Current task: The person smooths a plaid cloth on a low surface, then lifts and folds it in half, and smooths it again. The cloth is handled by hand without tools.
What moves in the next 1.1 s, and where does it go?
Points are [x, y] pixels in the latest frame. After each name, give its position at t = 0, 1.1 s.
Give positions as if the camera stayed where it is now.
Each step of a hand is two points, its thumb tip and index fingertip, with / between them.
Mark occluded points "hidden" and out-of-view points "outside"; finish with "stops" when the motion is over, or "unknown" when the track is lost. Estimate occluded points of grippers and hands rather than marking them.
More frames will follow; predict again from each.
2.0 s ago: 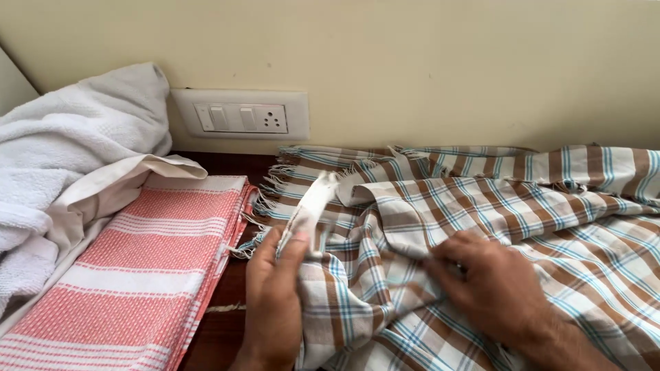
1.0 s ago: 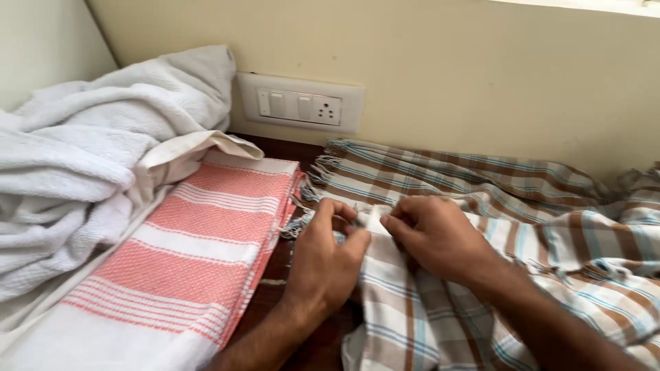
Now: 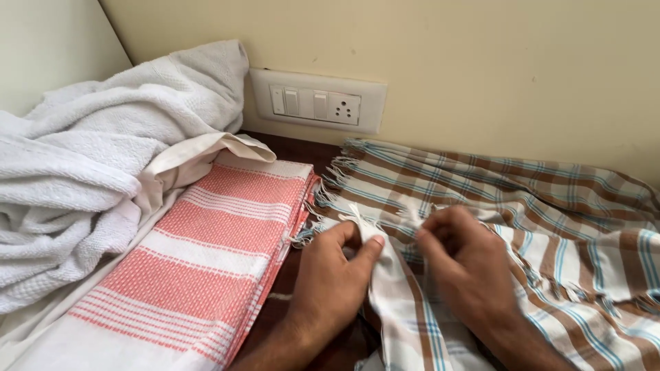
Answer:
brown, white and blue plaid cloth: [505, 253] [501, 216]
left hand: [382, 238]/[372, 259] [384, 238]/[390, 250]
right hand: [422, 234]/[426, 235] [402, 247]/[399, 236]

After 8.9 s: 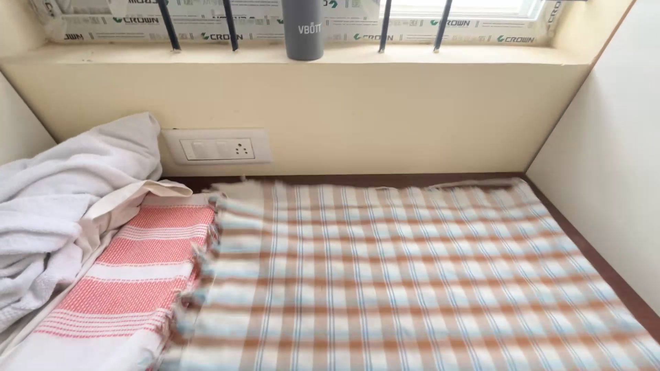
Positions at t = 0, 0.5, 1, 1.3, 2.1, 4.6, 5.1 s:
brown, white and blue plaid cloth: hidden hidden [382, 277] [375, 274] [379, 273] [389, 275] [407, 275]

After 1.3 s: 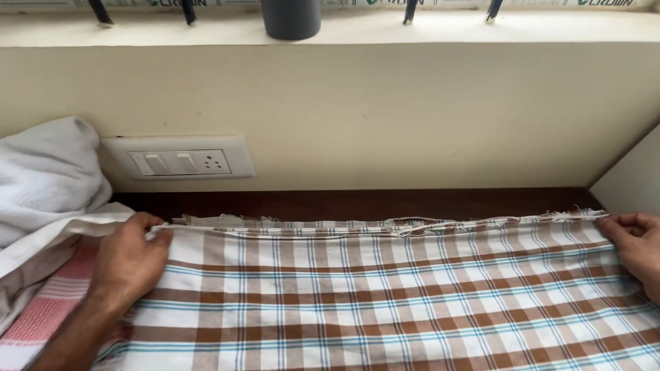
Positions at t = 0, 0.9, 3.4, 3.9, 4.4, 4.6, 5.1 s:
brown, white and blue plaid cloth: [382, 299] [386, 300] [396, 300] [418, 301] [400, 298] [409, 301] [409, 301]
left hand: [167, 232]/[159, 224] [197, 211]/[186, 201] unknown
right hand: [601, 220]/[605, 225] [638, 230]/[650, 233] [615, 232]/[617, 233] [610, 231]/[631, 240] [602, 234]/[600, 219] [595, 246]/[605, 226] [576, 249]/[601, 224]

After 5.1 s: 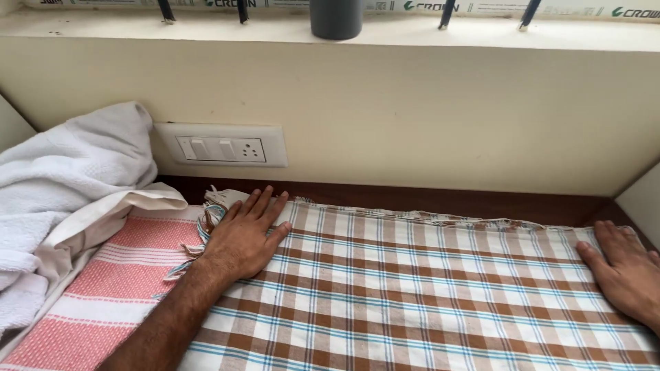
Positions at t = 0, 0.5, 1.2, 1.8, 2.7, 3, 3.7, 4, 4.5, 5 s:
left hand: [288, 227]/[282, 195] [250, 212]/[240, 185] [358, 244]/[357, 212] [328, 232]/[322, 201] [255, 196]/[232, 179] [268, 193]/[253, 179] [268, 302]/[247, 256] [281, 327]/[278, 272] [264, 359]/[248, 295] [282, 324]/[262, 271]
right hand: [579, 246]/[606, 223] [590, 247]/[616, 228] [508, 241]/[516, 212] [433, 232]/[436, 213] [445, 236]/[455, 208] [444, 238]/[462, 200] [459, 323]/[470, 276] [476, 325]/[489, 275] outside/[508, 325] [489, 328]/[522, 293]

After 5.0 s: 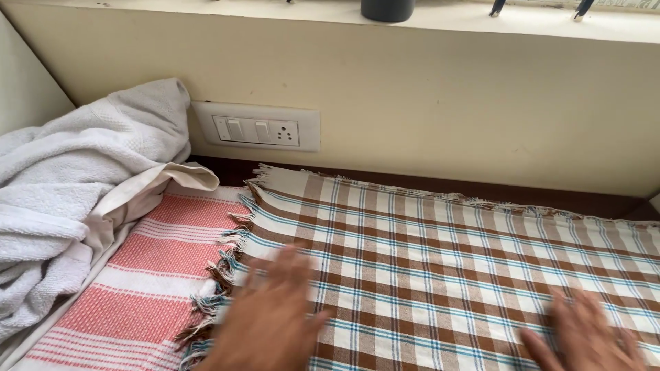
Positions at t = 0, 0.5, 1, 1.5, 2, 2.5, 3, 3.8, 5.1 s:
left hand: [327, 313]/[303, 260] [368, 222]/[362, 193] [359, 215]/[346, 181] [364, 230]/[355, 199] [386, 270]/[378, 233] [359, 275]/[339, 230] [377, 325]/[365, 269] [292, 281]/[281, 237] [465, 240]/[462, 210]
right hand: [524, 331]/[560, 297] [406, 236]/[409, 204] [416, 231]/[425, 203] [406, 243]/[416, 210] [393, 285]/[397, 246] [409, 295]/[421, 252] [396, 328]/[402, 279] [426, 329]/[439, 275] [470, 243]/[474, 216]

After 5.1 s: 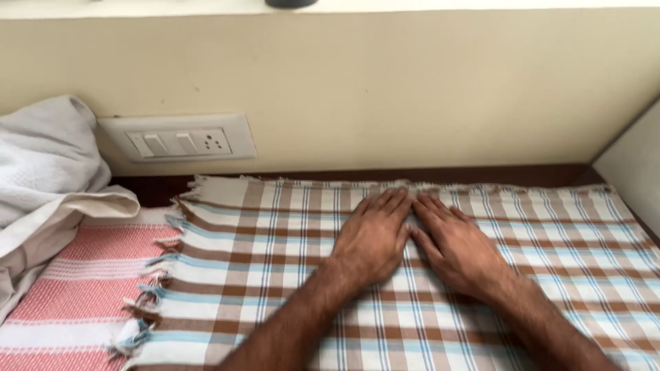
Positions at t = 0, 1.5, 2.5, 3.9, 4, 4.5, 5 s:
left hand: [411, 228]/[406, 196] [435, 244]/[424, 205] [455, 277]/[445, 231] [480, 300]/[461, 249] [479, 300]/[459, 249] [481, 322]/[466, 269] [487, 361]/[461, 283]
right hand: [417, 230]/[420, 199] [443, 226]/[445, 194] [472, 261]/[473, 223] [512, 314]/[537, 254] [521, 315]/[548, 260] [489, 308]/[493, 259] [511, 315]/[524, 261]

